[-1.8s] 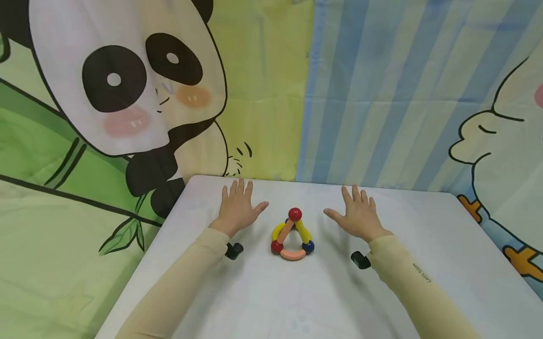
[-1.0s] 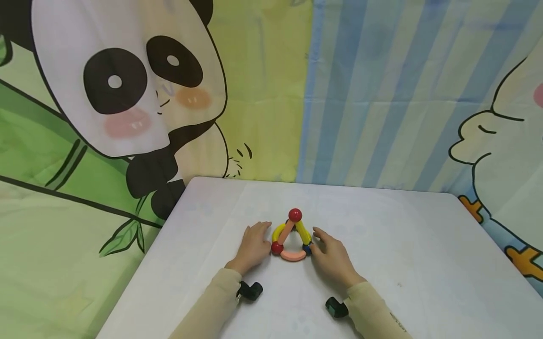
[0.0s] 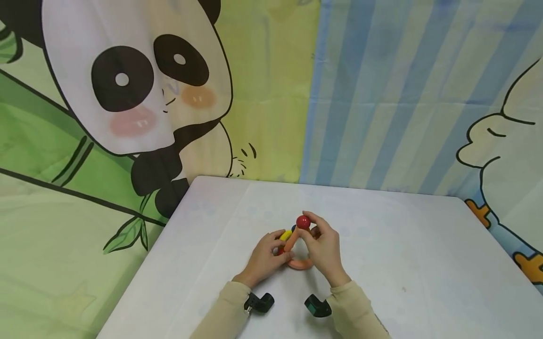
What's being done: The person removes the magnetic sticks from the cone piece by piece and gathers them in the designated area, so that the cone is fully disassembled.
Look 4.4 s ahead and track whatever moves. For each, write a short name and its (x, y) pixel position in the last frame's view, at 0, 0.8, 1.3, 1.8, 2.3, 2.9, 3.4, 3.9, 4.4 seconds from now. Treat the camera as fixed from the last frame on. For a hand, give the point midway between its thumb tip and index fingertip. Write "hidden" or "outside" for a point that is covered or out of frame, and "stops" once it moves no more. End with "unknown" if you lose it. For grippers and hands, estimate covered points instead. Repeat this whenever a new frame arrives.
red magnetic ball: (303, 222) (308, 218) (330, 221) stops
red magnetic ball: (281, 250) (278, 249) (278, 248) (278, 249) (277, 249) (274, 246) (273, 246) (275, 241) (270, 235)
blue magnetic ball: (314, 251) (312, 256) (313, 256) (313, 255) (313, 255) (309, 256) (307, 254) (305, 251) (299, 244)
straight yellow magnetic stick: (306, 236) (307, 239) (308, 239) (307, 238) (307, 238) (304, 238) (302, 235) (319, 238) (320, 243)
straight yellow magnetic stick: hidden (294, 226) (294, 225) (293, 224) (293, 225) (292, 223) (291, 222) (292, 221) (287, 215)
straight peach magnetic stick: (291, 240) (291, 238) (290, 237) (290, 238) (290, 237) (287, 236) (286, 235) (259, 228) (254, 234)
curved peach magnetic stick: (300, 265) (298, 263) (297, 263) (297, 263) (297, 263) (293, 262) (291, 261) (288, 253) (283, 242)
curved yellow magnetic stick: hidden hidden (314, 241) (314, 241) (314, 241) (312, 241) (310, 243) (306, 235) (301, 229)
curved yellow magnetic stick: (286, 235) (285, 234) (284, 234) (284, 234) (284, 233) (284, 231) (283, 231) (282, 228) (277, 223)
left hand: (290, 252) (288, 251) (288, 250) (287, 250) (287, 250) (284, 245) (284, 242) (262, 227) (256, 226)
right hand: (298, 222) (305, 217) (328, 219) (328, 217) (327, 216) (333, 223) (298, 240) (314, 240) (325, 239)

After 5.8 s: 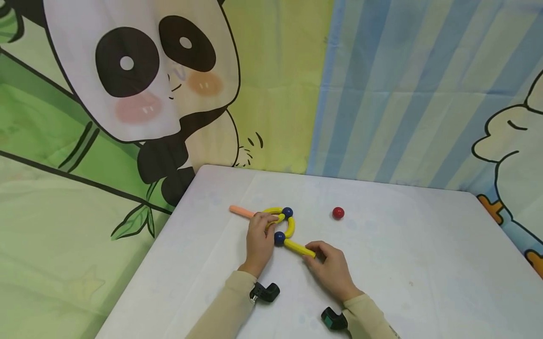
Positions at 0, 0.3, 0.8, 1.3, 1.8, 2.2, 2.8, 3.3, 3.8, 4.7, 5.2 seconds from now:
red magnetic ball: hidden (262, 217) (261, 216) (261, 216) (260, 217) (260, 217) (263, 216) (278, 219) (279, 220) (282, 220) (274, 217)
blue magnetic ball: (279, 238) (287, 235) (285, 234) (283, 235) (283, 235) (283, 236) (283, 237) (287, 245) (286, 248) (279, 249) (268, 243)
blue magnetic ball: (287, 213) (289, 209) (288, 208) (288, 209) (288, 210) (288, 210) (290, 211) (308, 226) (308, 230) (308, 237) (293, 238)
straight yellow magnetic stick: (300, 249) (309, 243) (311, 246) (348, 228) (368, 220) stops
straight yellow magnetic stick: (277, 219) (280, 218) (278, 218) (279, 217) (280, 217) (279, 217) (280, 219) (295, 229) (287, 231) (324, 224) (316, 242)
straight peach magnetic stick: (243, 212) (244, 215) (243, 214) (243, 213) (243, 213) (242, 212) (245, 210) (266, 208) (268, 206) (277, 206) (273, 201)
curved yellow magnetic stick: (291, 227) (295, 222) (295, 221) (294, 223) (293, 224) (293, 224) (294, 226) (304, 243) (295, 250) (296, 252) (282, 249)
curved yellow magnetic stick: (272, 210) (274, 209) (272, 208) (273, 209) (273, 210) (273, 210) (275, 210) (294, 218) (291, 218) (297, 224) (288, 224)
left hand: (275, 222) (288, 235) (287, 233) (289, 234) (288, 235) (288, 235) (288, 236) (295, 244) (279, 228) (273, 227) (270, 223)
right hand: (303, 254) (314, 247) (317, 249) (356, 232) (375, 221) (375, 219) (383, 217) (315, 232) (289, 232) (325, 219) (321, 243)

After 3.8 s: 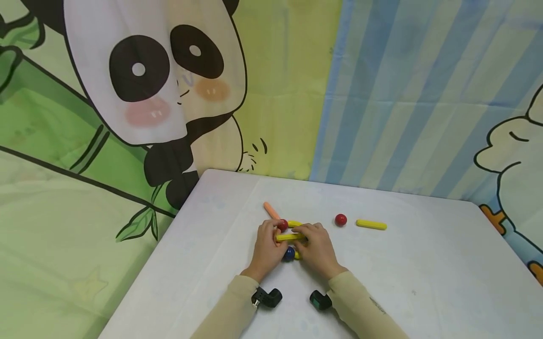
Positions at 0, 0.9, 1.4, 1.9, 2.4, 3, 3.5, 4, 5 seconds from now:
blue magnetic ball: (288, 253) (282, 254) (270, 248) (259, 241) stops
blue magnetic ball: (311, 235) (311, 243) (296, 244) (292, 242) stops
straight yellow magnetic stick: (290, 236) (327, 229) (319, 247) (314, 246) (315, 247) (326, 249) (362, 240) (373, 236) (373, 235)
curved peach magnetic stick: hidden (277, 233) (270, 230) (262, 226) stops
curved yellow magnetic stick: (298, 255) (299, 257) (285, 254) hidden hidden hidden (285, 247) stops
left hand: (282, 233) (276, 232) (274, 228) (294, 242) stops
right hand: (292, 237) (328, 225) (324, 249) (321, 252) (322, 252) (335, 250) (373, 241) (383, 238) (390, 238)

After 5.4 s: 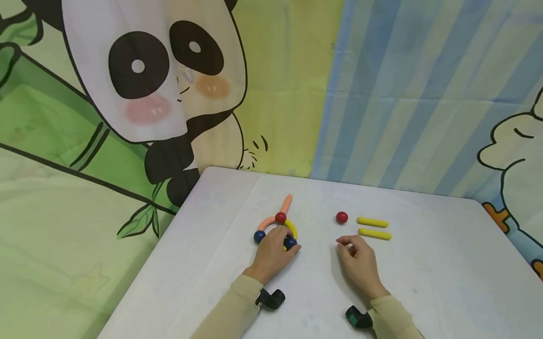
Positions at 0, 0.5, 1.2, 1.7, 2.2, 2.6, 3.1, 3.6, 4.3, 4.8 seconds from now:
red magnetic ball: (281, 218) (279, 214) (292, 230) (289, 233) (288, 235) (285, 235) (285, 235) (286, 234) (285, 237) (293, 246)
blue magnetic ball: (259, 236) (253, 225) (269, 215) (270, 212) (271, 212) (269, 212) (270, 213) (270, 212) (274, 213) (297, 220)
blue magnetic ball: (290, 243) hidden hidden (257, 234) (256, 235) (253, 234) (253, 233) (253, 232) (254, 232) (270, 227)
straight peach magnetic stick: (287, 203) (292, 204) (312, 237) (306, 243) (309, 246) (331, 242) (367, 244) (376, 245) stops
curved peach magnetic stick: (266, 222) (265, 215) (282, 218) (283, 217) (283, 219) (281, 219) (282, 219) (282, 218) (285, 222) (304, 235)
curved yellow magnetic stick: (272, 242) (256, 236) (259, 224) (258, 219) (258, 220) (256, 219) (257, 218) (256, 218) (260, 218) (282, 218)
curved yellow magnetic stick: (292, 227) (287, 223) (287, 242) hidden hidden hidden hidden hidden hidden hidden
left hand: (294, 244) (284, 240) (278, 241) (288, 232) (288, 235) (288, 235) (288, 235) (288, 234) (289, 235) (300, 246)
right hand: (339, 245) (316, 247) (324, 242) (312, 249) (316, 247) (339, 244) (378, 246) (386, 246) (395, 246) (331, 254)

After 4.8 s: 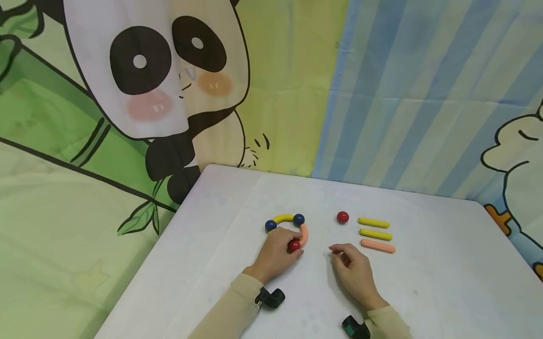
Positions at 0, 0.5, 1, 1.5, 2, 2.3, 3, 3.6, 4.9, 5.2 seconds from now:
red magnetic ball: (294, 246) (302, 252) (292, 250) (275, 235) (255, 232) (243, 230) (239, 231) (238, 231) (244, 232) (244, 232)
blue magnetic ball: (299, 219) (311, 227) (310, 230) (312, 229) (314, 232) (301, 237) (297, 239) (296, 238) (302, 243) (303, 243)
blue magnetic ball: (271, 226) (281, 229) (280, 223) (286, 214) (285, 222) (272, 222) (269, 225) (268, 225) (274, 227) (275, 228)
curved peach magnetic stick: (305, 234) (315, 239) (319, 240) (324, 240) (330, 241) (318, 245) (318, 245) (370, 254) (378, 256) (378, 256)
curved yellow magnetic stick: (283, 218) (295, 223) (295, 221) (301, 217) (301, 222) (294, 229) hidden hidden (287, 227) (287, 228)
curved yellow magnetic stick: hidden (292, 252) (277, 231) (276, 221) (272, 221) (257, 222) (253, 223) (253, 223) (258, 225) (259, 225)
left hand: (301, 245) (307, 251) (300, 249) (277, 227) (265, 224) (292, 232) (297, 240) stops
right hand: (332, 254) (303, 254) (311, 256) (319, 250) (329, 245) (316, 250) (321, 248) (376, 254) (338, 250) (304, 245)

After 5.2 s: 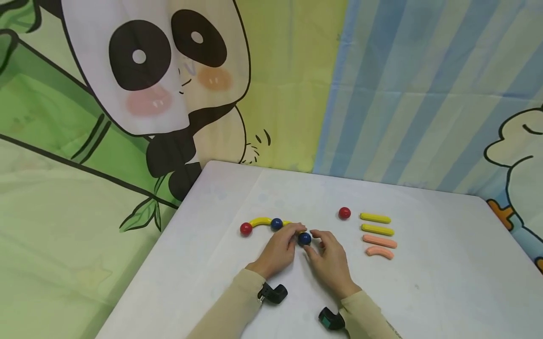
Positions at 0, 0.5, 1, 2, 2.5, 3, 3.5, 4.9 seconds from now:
blue magnetic ball: (305, 239) (305, 241) (313, 232) (310, 206) stops
blue magnetic ball: (277, 224) hidden hidden hidden (281, 230) (287, 232) stops
curved yellow magnetic stick: (288, 224) (292, 230) (291, 231) (291, 232) (294, 233) (303, 233) (315, 235) (378, 262)
left hand: (298, 234) (286, 228) (283, 230) (283, 230) (281, 227) (289, 228) stops
right hand: (306, 241) (300, 241) (308, 231) (308, 204) (307, 224) (305, 238) (319, 238) (390, 263)

